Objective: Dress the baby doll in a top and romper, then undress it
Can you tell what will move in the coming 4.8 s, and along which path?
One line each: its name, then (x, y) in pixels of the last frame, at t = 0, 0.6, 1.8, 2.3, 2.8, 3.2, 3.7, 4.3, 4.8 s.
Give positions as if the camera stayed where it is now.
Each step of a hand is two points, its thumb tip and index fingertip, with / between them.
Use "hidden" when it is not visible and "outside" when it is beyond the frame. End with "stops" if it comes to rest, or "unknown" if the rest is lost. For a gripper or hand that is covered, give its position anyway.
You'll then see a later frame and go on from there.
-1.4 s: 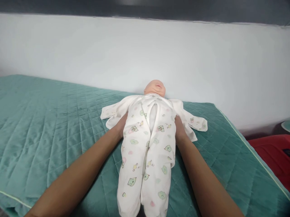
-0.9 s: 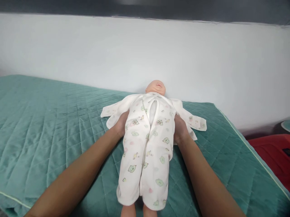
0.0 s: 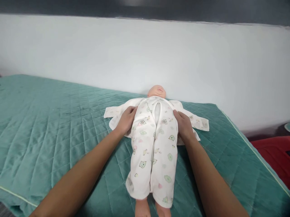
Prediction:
white printed baby romper pants: (155, 137) (157, 140) (157, 140) (157, 139) (156, 139) (153, 141) (151, 143) (152, 142) (151, 147)
left hand: (139, 106)/(140, 111) (137, 109)/(138, 113) (148, 100)/(144, 104) (145, 98)/(142, 101) (142, 104)/(149, 100) (128, 129)/(133, 121) (129, 192)/(139, 186) (131, 194)/(140, 182) (129, 206)/(134, 203)

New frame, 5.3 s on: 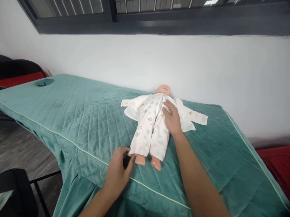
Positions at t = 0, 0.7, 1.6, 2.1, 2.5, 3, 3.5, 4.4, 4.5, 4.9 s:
left hand: (133, 155)/(130, 150) (142, 158)/(150, 153) (138, 152)/(140, 151) (141, 163)/(147, 158) (128, 161)/(133, 151) (126, 164)/(132, 164) (149, 152)/(153, 147) (150, 158)/(154, 155) (149, 157)/(152, 153) (146, 153)/(149, 150)

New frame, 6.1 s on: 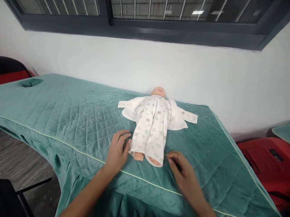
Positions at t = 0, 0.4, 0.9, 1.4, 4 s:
white printed baby romper pants: (152, 128) (152, 128) (154, 123) stops
left hand: (128, 141)/(131, 135) (141, 125)/(144, 122) (147, 124)/(149, 120) (146, 121)/(149, 116) (142, 122)/(142, 125)
right hand: (170, 159)/(166, 158) (163, 130)/(158, 123) (160, 125)/(160, 115) (161, 125)/(158, 117) (162, 130)/(159, 127)

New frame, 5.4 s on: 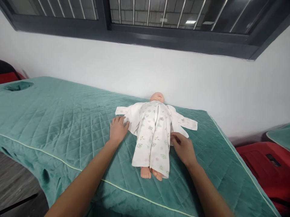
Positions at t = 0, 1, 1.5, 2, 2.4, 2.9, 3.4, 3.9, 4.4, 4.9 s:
left hand: (129, 121)/(127, 118) (148, 126)/(151, 124) (144, 119)/(148, 119) (155, 100)/(154, 98) (156, 101)/(157, 101) (155, 101)/(155, 102) (156, 97)/(156, 99) (156, 101)/(157, 101) (159, 103)/(159, 99) (155, 103)/(157, 101)
right hand: (174, 136)/(170, 134) (181, 123)/(184, 114) (172, 120)/(170, 118) (159, 101)/(163, 104) (162, 102)/(161, 104) (161, 100)/(160, 100) (160, 100)/(159, 100) (157, 103)/(157, 102) (156, 106)/(158, 103) (155, 105)/(157, 102)

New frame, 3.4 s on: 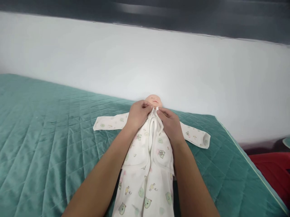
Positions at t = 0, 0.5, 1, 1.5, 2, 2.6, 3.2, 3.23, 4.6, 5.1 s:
left hand: (152, 105)/(152, 107) (152, 112)/(154, 111) (157, 114)/(156, 108) (151, 113)/(154, 110) (151, 113)/(157, 111) (152, 112)/(157, 113) (151, 112)/(157, 112) (151, 112)/(157, 112) (151, 121)/(150, 122) (155, 117)/(152, 119)
right hand: (157, 111)/(156, 108) (153, 114)/(153, 112) (152, 119)/(155, 113) (150, 119)/(153, 112) (156, 114)/(155, 114) (157, 115)/(157, 124) (157, 116)/(156, 124) (157, 116)/(156, 124) (157, 123)/(160, 127) (158, 120)/(159, 124)

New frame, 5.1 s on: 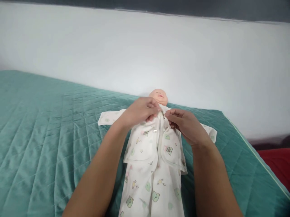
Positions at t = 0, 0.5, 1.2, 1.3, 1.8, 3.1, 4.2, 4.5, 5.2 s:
left hand: (162, 111)/(159, 114) (161, 119)/(159, 120) (159, 116)/(158, 117) (159, 116)/(158, 117) (158, 117)/(157, 119) (157, 113)/(161, 105) (156, 130)/(155, 130) (157, 135)/(154, 135) (162, 136)/(161, 135)
right hand: (164, 114)/(166, 118) (162, 121)/(165, 123) (161, 117)/(162, 116) (161, 117)/(161, 116) (155, 124)/(159, 118) (164, 116)/(163, 111) (162, 124)/(169, 133) (163, 132)/(167, 137) (164, 133)/(164, 136)

